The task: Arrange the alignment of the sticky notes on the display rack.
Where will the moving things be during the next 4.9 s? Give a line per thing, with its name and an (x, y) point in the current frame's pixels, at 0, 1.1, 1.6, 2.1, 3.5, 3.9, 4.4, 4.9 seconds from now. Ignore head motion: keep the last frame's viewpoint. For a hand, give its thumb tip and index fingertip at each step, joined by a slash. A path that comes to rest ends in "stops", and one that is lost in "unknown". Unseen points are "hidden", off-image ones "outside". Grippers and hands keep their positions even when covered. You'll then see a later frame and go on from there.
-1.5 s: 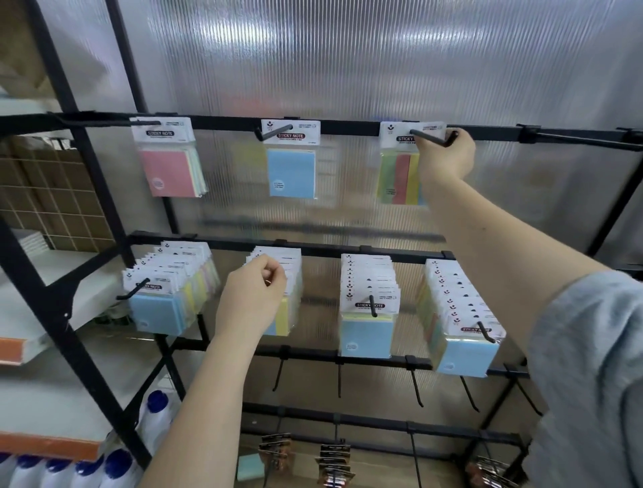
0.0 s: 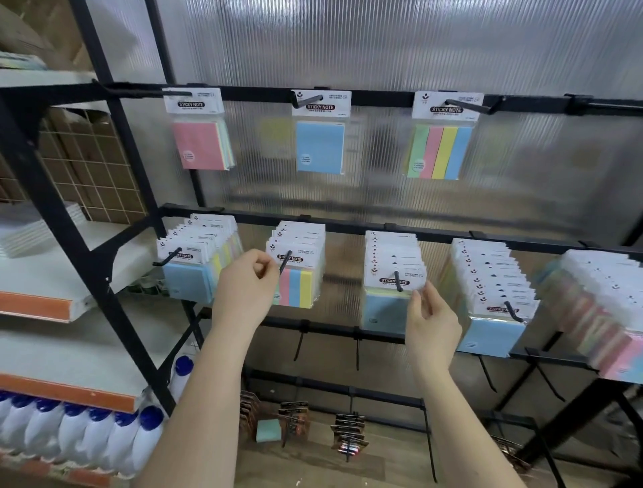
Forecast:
blue sticky note pack: (391, 300) (396, 301) (395, 295) (383, 287) (305, 154) (312, 141) (320, 136) (319, 135)
striped sticky note pack (green, pink, blue, yellow): (292, 280) (290, 277) (289, 285) (263, 307) (208, 277) (213, 269) (213, 266) (221, 262)
left hand: (271, 259)/(276, 263) (270, 260)/(274, 260) (269, 263)/(274, 277) (247, 266)/(249, 287) (179, 232)/(189, 250) (183, 224)/(197, 239) (184, 221)/(191, 241) (194, 217)/(200, 242)
right hand: (419, 289)/(421, 277) (440, 267)/(428, 297) (442, 259)/(431, 293) (417, 247)/(406, 274) (325, 93)/(326, 132) (332, 96)/(334, 120) (335, 98)/(343, 106) (350, 103)/(352, 100)

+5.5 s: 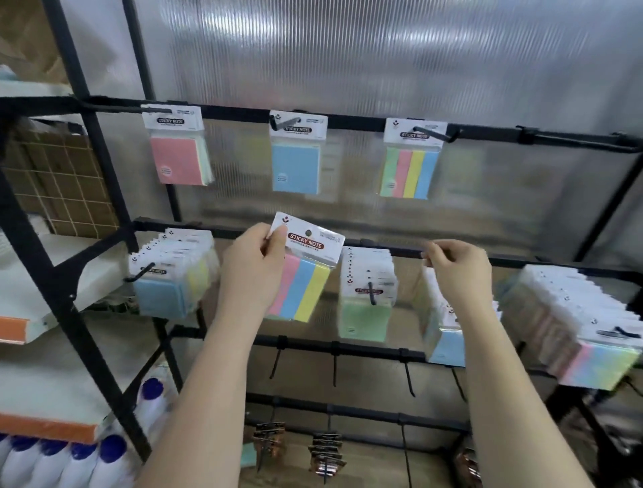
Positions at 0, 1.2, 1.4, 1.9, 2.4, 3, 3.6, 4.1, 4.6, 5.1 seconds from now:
striped sticky note pack (green, pink, blue, yellow): (300, 270) (451, 182) (458, 179) (450, 171) (446, 183) (418, 163) (413, 160) stops
blue sticky note pack: (451, 340) (464, 338) (465, 338) (468, 342) (469, 344) (483, 353) (493, 359) (500, 327) (492, 309) (493, 309)
left hand: (279, 222)/(265, 252) (431, 132)/(417, 176) (435, 127)/(421, 171) (423, 120)/(416, 162) (421, 136)/(412, 173) (411, 127)/(397, 143) (401, 129)/(391, 143) (374, 188)/(382, 197) (343, 279)/(343, 281) (350, 291)/(346, 306)
right hand: (434, 245)/(422, 253) (488, 314)/(492, 310) (486, 314)/(491, 320) (486, 320)/(505, 343) (487, 322)/(507, 343) (495, 316)/(507, 342) (509, 315)/(510, 342) (527, 277)/(505, 295) (531, 260)/(511, 280) (533, 260)/(512, 282)

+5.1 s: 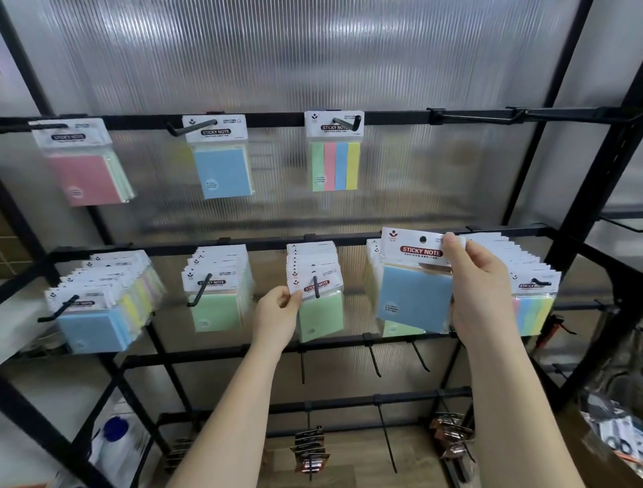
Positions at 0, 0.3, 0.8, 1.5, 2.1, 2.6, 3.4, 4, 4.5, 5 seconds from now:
blue sticky note pack: (416, 283) (414, 277) (396, 271) (235, 210) (174, 176) (189, 173) (222, 158) stops
green sticky note pack: (320, 308) (311, 309) (299, 318) (109, 280) (71, 267) (70, 265) (86, 265) (257, 239) (453, 235) (518, 188)
left hand: (297, 288)/(296, 303) (290, 285)/(293, 302) (275, 288)/(277, 303) (56, 257)/(74, 273) (13, 241)/(33, 251) (13, 237)/(31, 243) (28, 237)/(54, 242) (210, 209)/(220, 218) (400, 207)/(414, 217) (490, 149)/(484, 171)
right hand: (446, 232)/(431, 255) (446, 228)/(432, 255) (427, 222)/(409, 246) (254, 160)/(252, 187) (185, 104)/(202, 155) (208, 121)/(210, 155) (233, 119)/(245, 103) (344, 178)/(337, 186) (476, 228)/(471, 238) (517, 264)/(521, 276)

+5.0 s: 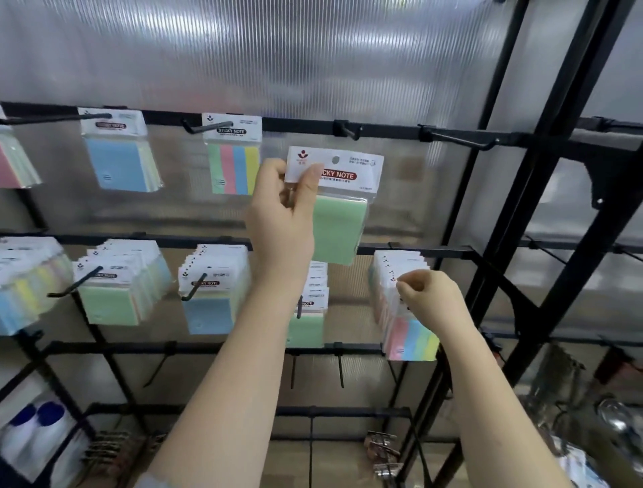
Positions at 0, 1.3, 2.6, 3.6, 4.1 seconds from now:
green sticky note pack: (333, 205) (346, 164) (339, 161) stops
left hand: (313, 162)/(303, 185) (339, 125)/(319, 144) (314, 182)/(302, 195) (281, 285)/(280, 286) (287, 307)/(285, 315)
right hand: (404, 285)/(400, 297) (404, 277)/(398, 275) (423, 289)/(416, 282) (429, 322)/(427, 326) (444, 311)/(437, 337)

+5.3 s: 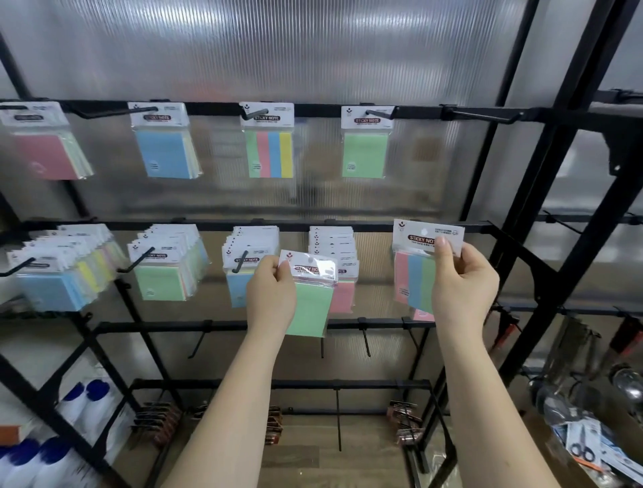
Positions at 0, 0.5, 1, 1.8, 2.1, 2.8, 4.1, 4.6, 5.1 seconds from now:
striped sticky note pack (pink, blue, green, yellow): (421, 268) (425, 264) (445, 256) (453, 243) (451, 232) (384, 231) (204, 151) (214, 148) (241, 148)
green sticky note pack: (307, 294) (329, 220) (390, 149) (376, 150) (374, 142) (362, 140) stops
left hand: (280, 259)/(285, 277) (308, 176)/(314, 187) (375, 104)/(367, 119) (362, 117)/(354, 125) (367, 110)/(349, 126) (307, 157)/(303, 164) (153, 239)/(161, 241) (162, 237)/(170, 240) (169, 231)/(175, 235)
right hand: (442, 237)/(434, 267) (450, 234)/(440, 263) (466, 226)/(460, 254) (469, 214)/(464, 241) (461, 204)/(462, 230) (407, 203)/(410, 235) (248, 105)/(257, 146) (252, 104)/(255, 133) (265, 114)/(264, 136)

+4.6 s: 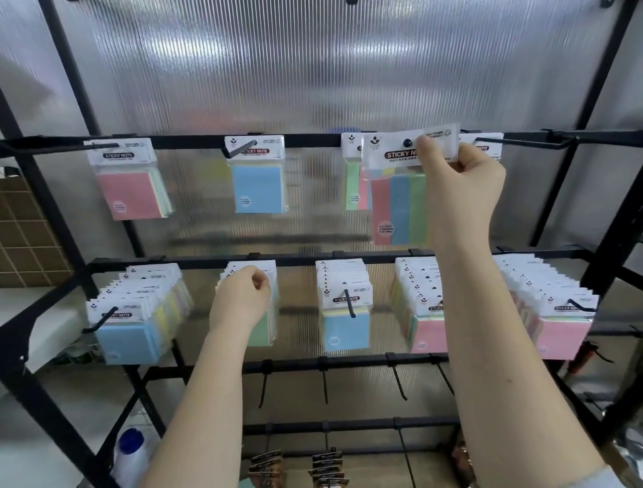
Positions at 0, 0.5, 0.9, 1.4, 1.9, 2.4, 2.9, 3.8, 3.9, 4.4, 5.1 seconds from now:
striped sticky note pack (pink, blue, green, yellow): (404, 189) (380, 183) (369, 174) (364, 174) stops
blue sticky note pack: (346, 323) (346, 323) (346, 323) (346, 323) (346, 323) (340, 325) (342, 342) (346, 330) (339, 328) (320, 313) (235, 201)
green sticky note pack: (260, 330) (260, 330) (260, 330) (260, 330) (260, 330) (260, 330) (246, 320) (244, 333) (240, 339) (201, 358) (138, 309)
left hand: (259, 278)/(265, 281) (265, 271)/(271, 275) (262, 271)/(269, 274) (252, 270)/(258, 273) (225, 282)/(230, 290) (207, 306)/(215, 308) (218, 312)/(212, 303) (218, 314)/(215, 336) (213, 314)/(213, 336) (168, 315)/(172, 347) (91, 273)/(113, 294)
right hand: (420, 138)/(430, 170) (391, 146)/(396, 169) (382, 141)/(388, 145) (400, 183)/(397, 177) (380, 292)/(372, 300) (362, 310)/(367, 311) (370, 309)/(355, 332) (384, 293)/(382, 331) (377, 286)/(374, 328) (343, 273)/(333, 301) (248, 158)/(244, 179)

